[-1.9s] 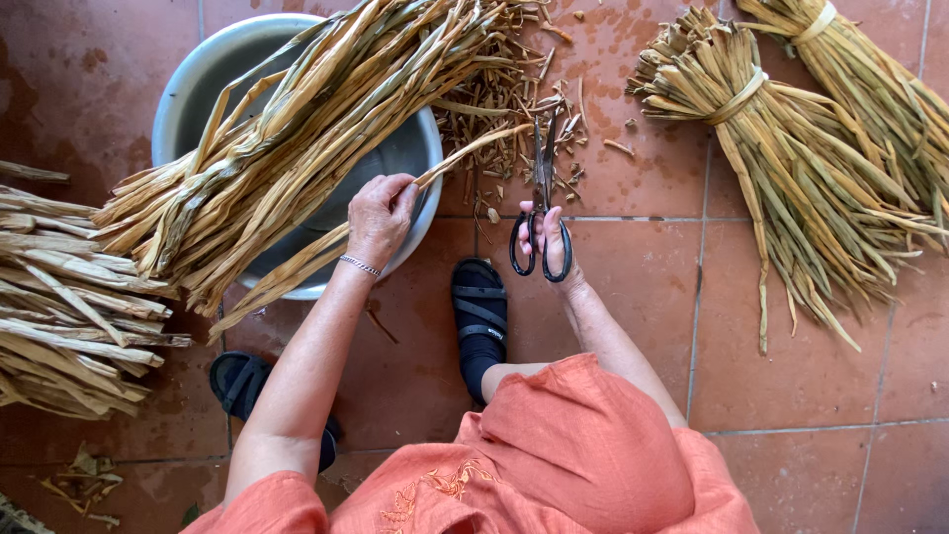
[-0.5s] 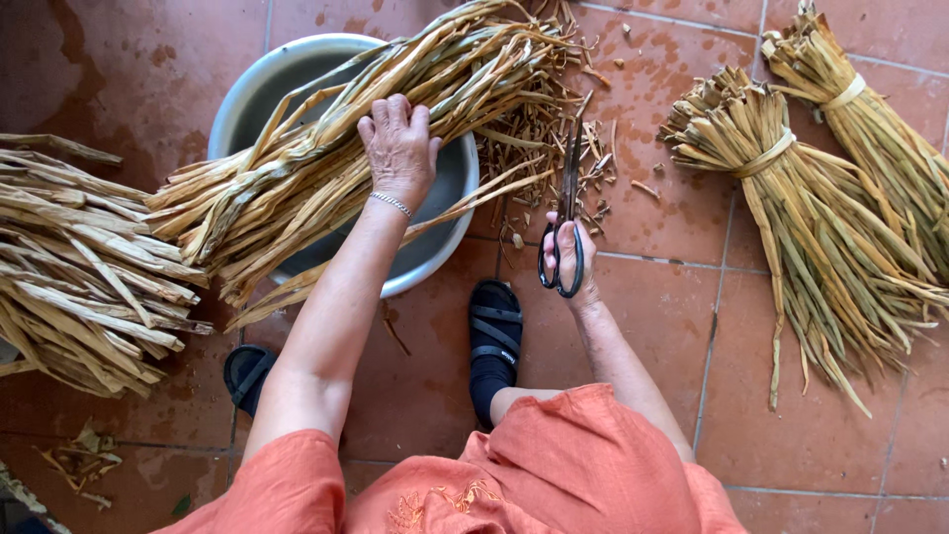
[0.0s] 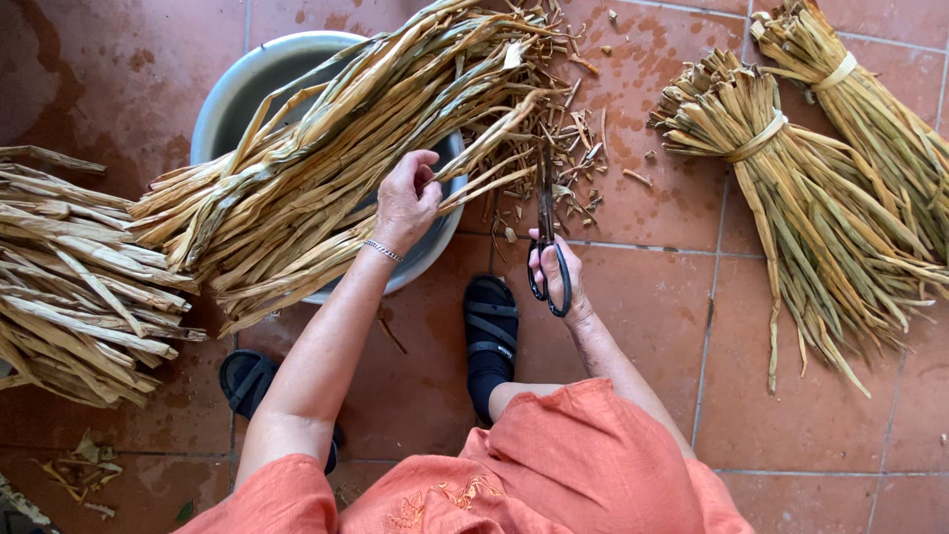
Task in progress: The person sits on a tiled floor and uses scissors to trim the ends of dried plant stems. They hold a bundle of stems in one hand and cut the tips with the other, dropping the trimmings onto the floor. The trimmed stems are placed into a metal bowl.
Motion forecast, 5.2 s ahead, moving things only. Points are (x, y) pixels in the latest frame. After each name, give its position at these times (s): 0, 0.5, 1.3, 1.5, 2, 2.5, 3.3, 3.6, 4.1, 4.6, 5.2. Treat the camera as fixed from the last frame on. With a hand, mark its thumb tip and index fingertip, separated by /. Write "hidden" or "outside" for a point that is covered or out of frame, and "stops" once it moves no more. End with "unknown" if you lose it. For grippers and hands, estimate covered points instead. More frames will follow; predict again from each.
black-handled scissors: (546, 234) (538, 232) (533, 217) (534, 209) (559, 205) (550, 205) (560, 198) (580, 200) (561, 208) (544, 219) (536, 204)
dried plant stem: (400, 203) (401, 198) (401, 204) (399, 207) (405, 215) (404, 213) (405, 228) (408, 227) hidden hidden hidden
greenish dried plant stem: hidden hidden hidden hidden hidden hidden hidden hidden (386, 151) (380, 174) (388, 202)
left hand: (433, 183)/(431, 160) (441, 174)/(439, 164) (440, 180)/(439, 177) (441, 190)/(441, 183) (451, 205)/(445, 199) (456, 191)/(451, 176) (449, 217)/(459, 201) (463, 222)/(460, 196) (427, 137)/(427, 132) (433, 150)/(429, 146) (444, 187)/(445, 173)
right hand: (547, 249)/(533, 232) (542, 251)/(527, 228) (525, 234)/(517, 223) (548, 222)/(523, 200) (561, 210)/(538, 212) (563, 209)/(538, 210) (568, 201)/(544, 207) (580, 202)/(559, 205) (560, 215)/(543, 212) (553, 231)/(531, 213) (547, 217)/(520, 196)

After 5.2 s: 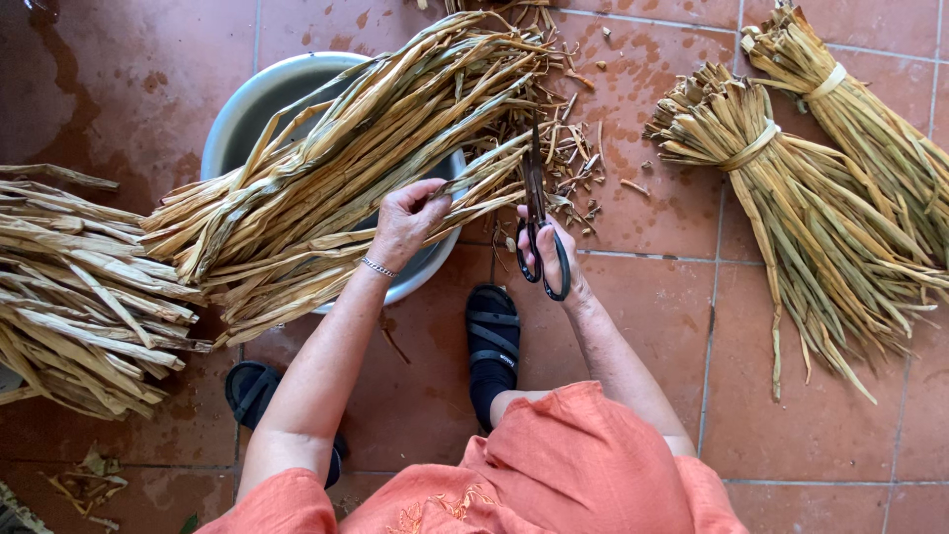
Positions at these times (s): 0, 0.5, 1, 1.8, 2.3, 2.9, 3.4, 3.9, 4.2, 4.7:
black-handled scissors: (537, 217) (550, 219) (497, 249) (550, 236) (510, 246) (511, 240) (523, 236) (517, 246) (530, 245) (519, 234)
greenish dried plant stem: (393, 217) (392, 208) (382, 200) (404, 230) hidden hidden hidden hidden hidden hidden
left hand: (447, 201)/(448, 188) (442, 183)/(442, 171) (422, 173)/(431, 157) (459, 219)/(464, 204) (432, 168)/(435, 161) (451, 191)/(446, 189) (459, 216)/(456, 213) (438, 155)/(432, 142) (441, 164)/(437, 154) (453, 162)/(449, 158)
right hand: (548, 229)/(522, 210) (553, 229)/(528, 222) (522, 264)/(484, 255) (554, 241)/(527, 240) (519, 247)/(497, 260) (519, 250)/(500, 241) (531, 240)/(506, 247) (525, 251)/(504, 259) (535, 263)/(517, 240) (514, 257)/(514, 226)

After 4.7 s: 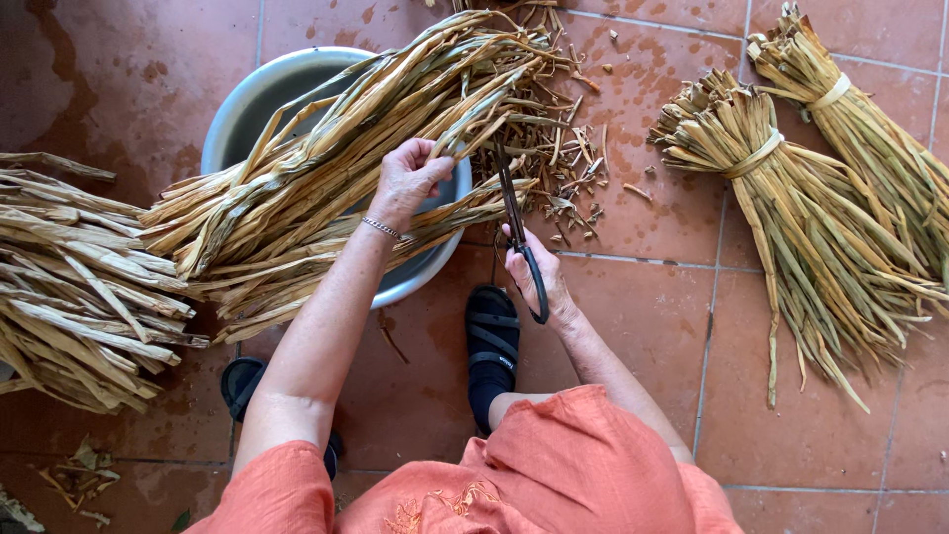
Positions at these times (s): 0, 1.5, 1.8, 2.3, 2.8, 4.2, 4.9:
black-handled scissors: (516, 233) (500, 245) (519, 238) (508, 231) (506, 229) (537, 189) (529, 216)
left hand: (451, 160)/(447, 156) (442, 157)/(438, 168) (437, 157)/(432, 168) (433, 161)/(440, 161) (435, 167)/(441, 169) stops
right hand: (510, 256)/(511, 225) (498, 264)/(487, 249) (528, 252)/(507, 233) (527, 236)/(494, 232) (514, 232)/(488, 242) (553, 183)/(516, 200) (548, 219)/(515, 217)

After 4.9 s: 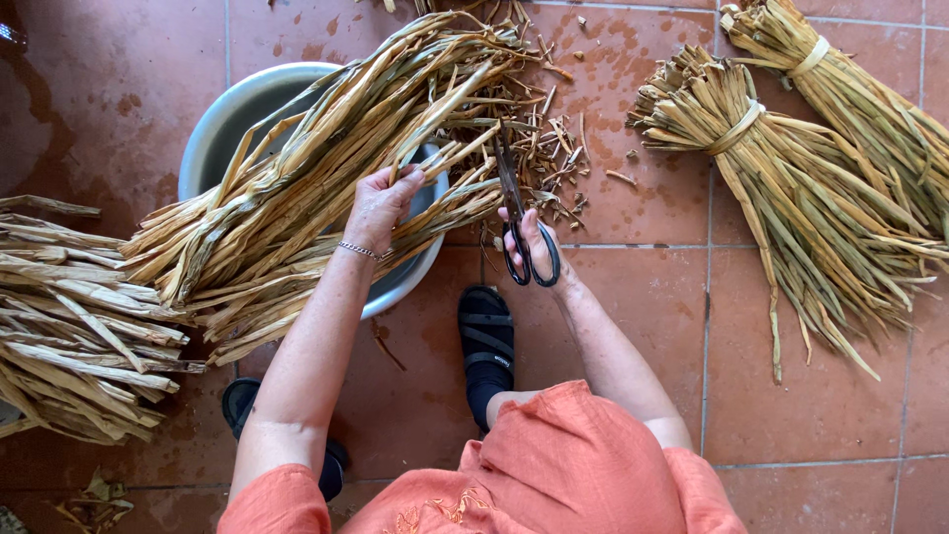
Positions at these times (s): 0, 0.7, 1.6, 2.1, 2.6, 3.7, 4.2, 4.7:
black-handled scissors: (515, 211) (507, 229) (512, 225) (595, 232) (543, 183) (579, 195) (567, 207) (519, 239)
dried plant stem: (385, 190) (361, 189) (384, 225) (418, 224) hidden hidden hidden hidden
dried plant stem: hidden hidden hidden (399, 172) (399, 169) (373, 209) (357, 262) hidden
left hand: (420, 176)/(421, 175) (381, 179)/(387, 177) (412, 210)/(424, 204) (480, 229)/(454, 191) (416, 183)/(409, 156) (413, 250)/(378, 190) (392, 284)/(391, 243) (412, 200)/(383, 175)
right hand: (533, 212)/(502, 213) (523, 234)/(491, 234) (502, 248)/(497, 215) (600, 241)/(571, 229) (563, 170)/(529, 197) (562, 206)/(570, 205) (554, 224)/(558, 203) (545, 223)/(499, 248)

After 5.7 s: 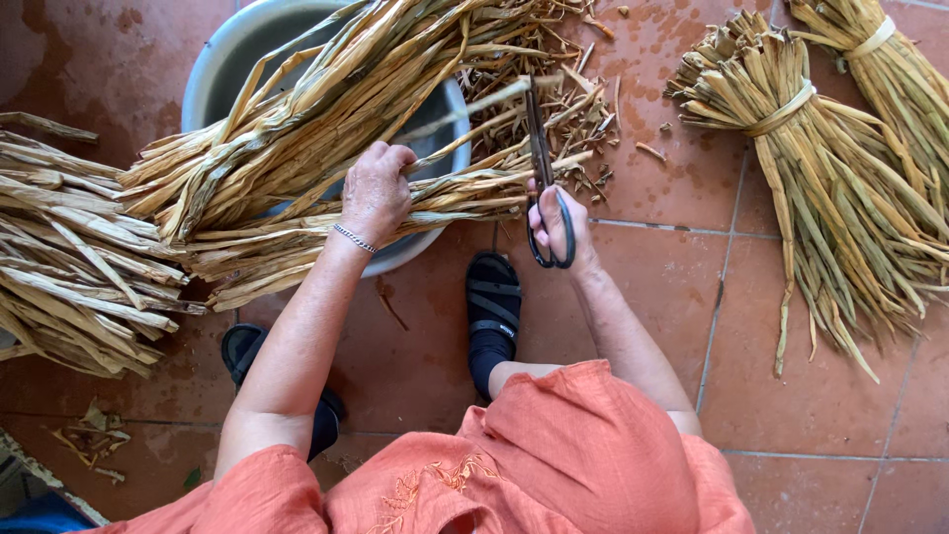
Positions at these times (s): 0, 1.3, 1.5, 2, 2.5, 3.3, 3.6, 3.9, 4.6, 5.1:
black-handled scissors: (544, 181) (561, 184) (571, 191) (539, 206) (569, 137) (550, 61) (552, 116) (561, 136) (602, 169) (568, 175)
greenish dried plant stem: (383, 151) (388, 194) (390, 194) hidden hidden hidden hidden hidden hidden hidden
dried plant stem: hidden hidden hidden hidden hidden hidden (437, 104) (435, 92) (447, 73) (456, 127)
left hand: (400, 170)/(412, 161) (419, 187)/(420, 178) (426, 183)/(428, 170) (391, 168)/(381, 142) (196, 44)/(188, 39) (421, 102)/(420, 76) (434, 126)/(426, 111) (442, 125)/(452, 112) (442, 83)/(457, 83) (444, 136)/(465, 127)
right hand: (552, 190)/(527, 191) (579, 188)/(542, 191) (579, 190)/(547, 197) (545, 214)/(523, 213) (546, 182)/(561, 130) (546, 71)/(540, 92) (561, 116)/(540, 132) (576, 137)/(549, 156) (626, 190)/(584, 174) (585, 201)/(557, 160)

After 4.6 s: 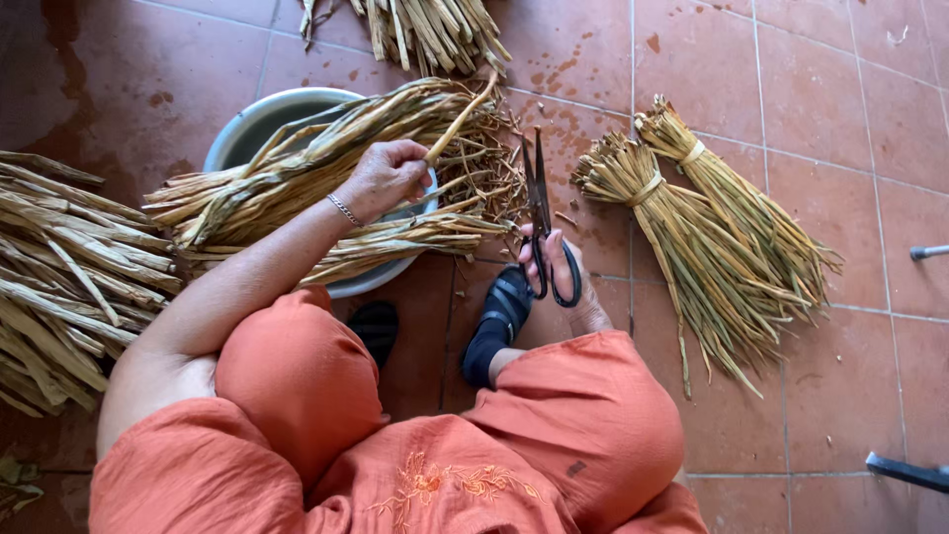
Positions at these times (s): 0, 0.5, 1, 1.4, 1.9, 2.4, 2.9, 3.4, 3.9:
black-handled scissors: (541, 223) (518, 227) (542, 225) (512, 236) (515, 230) (527, 232) (488, 252) (490, 239) (488, 234)
dried plant stem: (430, 157) (432, 199) (440, 243) hidden hidden hidden hidden hidden hidden
dried plant stem: hidden hidden hidden hidden (419, 205) (407, 232) hidden hidden hidden
left hand: (426, 163)/(436, 165) (423, 204)/(438, 200) (452, 242)/(453, 230) (440, 207)/(432, 193) (432, 206)/(442, 204) (434, 231)/(442, 216) (391, 177)/(393, 168) (401, 184)/(395, 179) (426, 204)/(418, 203)
right hand: (561, 232)/(528, 230) (534, 238)/(508, 221) (547, 226)/(523, 232) (525, 232)/(498, 245) (527, 236)/(506, 234) (527, 234)/(509, 240) (489, 252)/(480, 272) (500, 245)/(478, 248) (502, 239)/(477, 249)

